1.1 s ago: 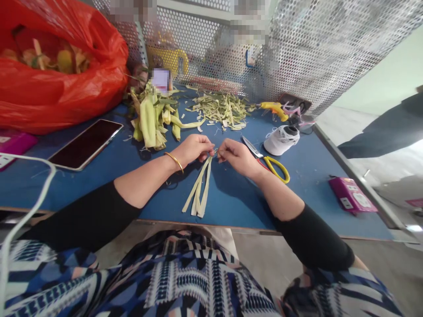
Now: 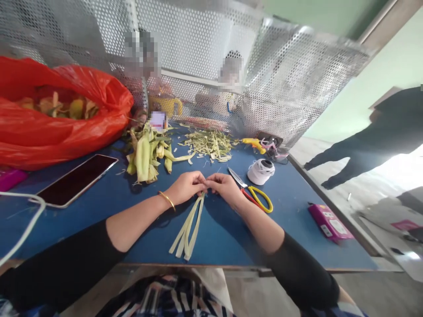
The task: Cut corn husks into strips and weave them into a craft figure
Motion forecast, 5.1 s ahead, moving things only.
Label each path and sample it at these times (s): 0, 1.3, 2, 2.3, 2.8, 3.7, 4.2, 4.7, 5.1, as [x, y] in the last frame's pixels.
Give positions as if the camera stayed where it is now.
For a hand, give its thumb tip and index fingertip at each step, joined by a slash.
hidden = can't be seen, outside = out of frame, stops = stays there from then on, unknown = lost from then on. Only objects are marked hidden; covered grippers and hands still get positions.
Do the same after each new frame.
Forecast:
bunch of long corn husk strips: [190, 226] [193, 222] [190, 219] [191, 217] [192, 220] [185, 217] [185, 212] stops
left hand: [206, 187]/[204, 188] [207, 186]/[202, 185] [208, 183]/[201, 182] [208, 184]/[201, 181] [205, 185]/[203, 182] [199, 181]/[203, 178] stops
right hand: [203, 183]/[205, 185] [210, 176]/[213, 179] [208, 181]/[210, 185] [206, 185]/[208, 189] [207, 187]/[202, 178] [207, 185]/[203, 180] [206, 185]/[201, 185] [206, 185]/[203, 187] [207, 185]/[205, 188]

